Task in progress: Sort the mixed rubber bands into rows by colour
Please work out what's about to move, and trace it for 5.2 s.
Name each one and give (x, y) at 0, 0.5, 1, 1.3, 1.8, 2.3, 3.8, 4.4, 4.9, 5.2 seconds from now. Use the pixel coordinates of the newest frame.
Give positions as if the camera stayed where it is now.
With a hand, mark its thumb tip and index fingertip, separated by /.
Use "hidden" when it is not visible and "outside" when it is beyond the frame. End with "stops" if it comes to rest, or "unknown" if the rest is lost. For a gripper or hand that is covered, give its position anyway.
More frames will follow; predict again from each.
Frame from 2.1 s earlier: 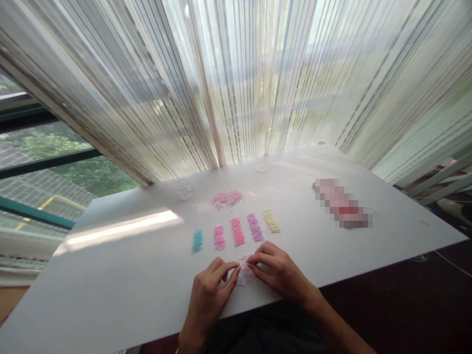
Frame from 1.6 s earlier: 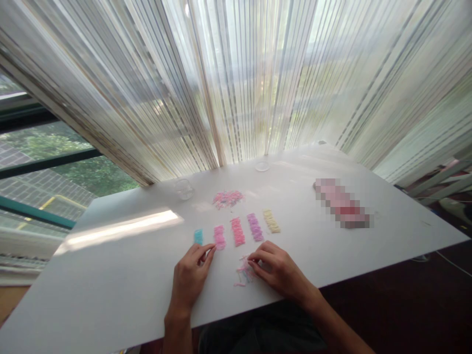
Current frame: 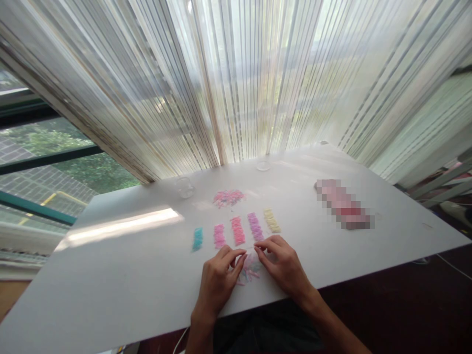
purple rubber band: (251, 250) (259, 237) (260, 237) (260, 239) hidden hidden hidden hidden hidden hidden
pink rubber band: hidden hidden hidden hidden hidden (245, 259) (244, 254) (237, 243) (221, 247) (229, 243)
left hand: (243, 256)/(246, 254) (241, 260)/(245, 257) (241, 262)/(244, 259) (238, 266)/(241, 262) (243, 269)/(245, 261) (240, 267)/(243, 262) (236, 256)/(240, 253) (230, 246)/(233, 243) (215, 250)/(217, 246) (222, 248)/(224, 243)
right hand: (259, 246)/(254, 247) (265, 235)/(261, 234) (266, 235)/(262, 234) (267, 239)/(263, 238) (257, 260)/(250, 262) (254, 260)/(248, 258) (253, 257)/(246, 254) (254, 256)/(248, 257) stops

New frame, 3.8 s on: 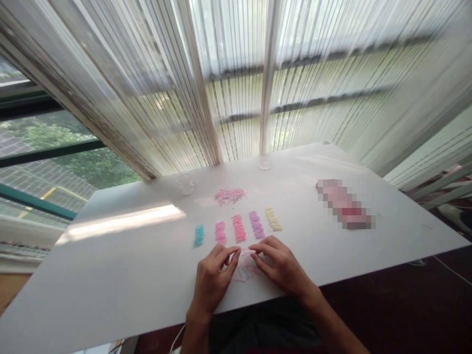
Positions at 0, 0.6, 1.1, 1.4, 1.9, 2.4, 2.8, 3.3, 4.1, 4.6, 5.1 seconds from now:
pink rubber band: (245, 251) (239, 240) (222, 244) (230, 240) (220, 243) (221, 243) (221, 243) (220, 243) hidden hidden hidden
left hand: (237, 253)/(241, 250) (232, 243)/(234, 240) (217, 247)/(218, 242) (223, 244)/(225, 240) (215, 243)/(215, 243) (216, 243)/(217, 244) (214, 241)/(216, 243) (215, 240)/(216, 242) (241, 256)/(244, 254) (242, 262)/(247, 258) (241, 260)/(244, 258)

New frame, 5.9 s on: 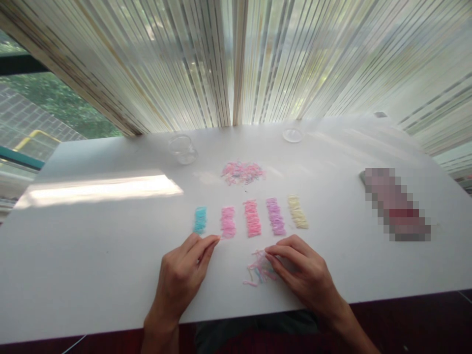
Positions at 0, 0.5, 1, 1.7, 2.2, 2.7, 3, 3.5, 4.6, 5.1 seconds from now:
coral pink rubber band: (225, 238) (226, 237) (251, 235) (250, 226) (251, 227) hidden hidden hidden hidden hidden
yellow rubber band: hidden hidden hidden hidden hidden hidden hidden hidden (262, 251) (300, 228)
left hand: (214, 245)/(219, 240) (215, 243)/(221, 237) (240, 238)/(244, 235) (243, 229)/(245, 225) (243, 229)/(245, 226) (244, 262)/(246, 258) (252, 261)/(255, 258) (249, 258)/(253, 257) (251, 257)/(253, 255) (240, 260)/(243, 255)
right hand: (272, 255)/(266, 254) (272, 254)/(266, 254) (272, 256)/(265, 255) (271, 259)/(263, 257) (272, 258)/(263, 257) (275, 253)/(265, 251) (272, 253)/(264, 253) (267, 253)/(262, 251) (271, 255)/(268, 257) (310, 230)/(306, 231)

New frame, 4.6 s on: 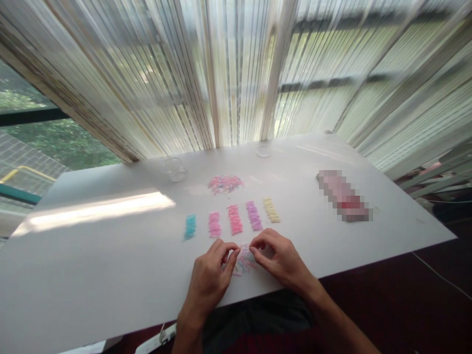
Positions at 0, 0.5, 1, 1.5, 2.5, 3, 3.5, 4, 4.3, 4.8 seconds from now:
yellow rubber band: (246, 247) (277, 224) (276, 227) (274, 223) hidden hidden hidden hidden hidden hidden
coral pink rubber band: hidden hidden hidden hidden (240, 258) (238, 254) (236, 244) (217, 237) (216, 235) (238, 232)
purple rubber band: hidden hidden hidden hidden hidden hidden (241, 241) (241, 238) (241, 239) (253, 231)
left hand: (237, 252)/(239, 252) (227, 256)/(230, 254) (228, 259)/(231, 257) (232, 264)/(234, 261) (231, 262)/(234, 262) (231, 258)/(234, 257) (230, 245)/(233, 244) (210, 242)/(214, 240) (207, 240)/(210, 239) (231, 232)/(233, 230)
right hand: (253, 249)/(251, 251) (284, 225)/(282, 227) (283, 229)/(280, 230) (281, 227)/(276, 227) (254, 258)/(247, 260) (247, 254)/(242, 256) (247, 241)/(243, 245) (248, 244)/(241, 240) (248, 245)/(241, 243) (258, 233)/(254, 235)

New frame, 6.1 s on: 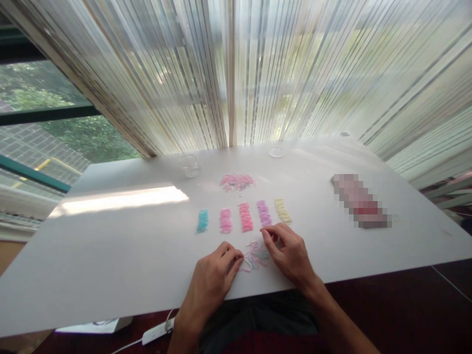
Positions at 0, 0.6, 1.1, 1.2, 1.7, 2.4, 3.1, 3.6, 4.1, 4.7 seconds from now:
yellow rubber band: hidden hidden (253, 249) (254, 249) (259, 249) (286, 217) hidden hidden hidden hidden
left hand: (239, 258)/(243, 260) (238, 254)/(242, 254) (245, 256)/(247, 251) (246, 255)/(249, 253) (251, 253)/(255, 250) (239, 249)/(243, 248) (243, 247)/(246, 244) (242, 247)/(245, 245) (242, 247)/(247, 246) (248, 249)/(251, 248)
right hand: (265, 231)/(261, 234) (256, 255)/(251, 251) (259, 251)/(254, 251) (260, 251)/(255, 251) (265, 250)/(262, 253) (295, 217)/(290, 217) (278, 237)/(272, 236) (258, 242)/(251, 241) (258, 246)/(254, 246) (261, 246)/(257, 248)

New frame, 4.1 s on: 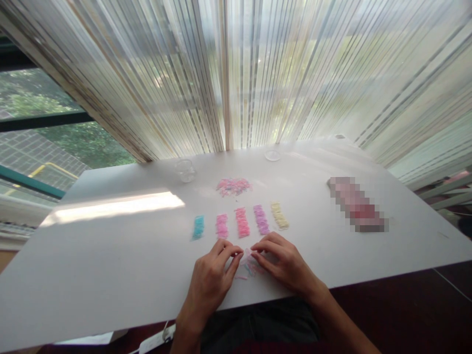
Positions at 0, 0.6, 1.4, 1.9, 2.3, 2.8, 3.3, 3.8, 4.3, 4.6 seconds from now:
left hand: (239, 254)/(244, 252) (245, 256)/(248, 255) stops

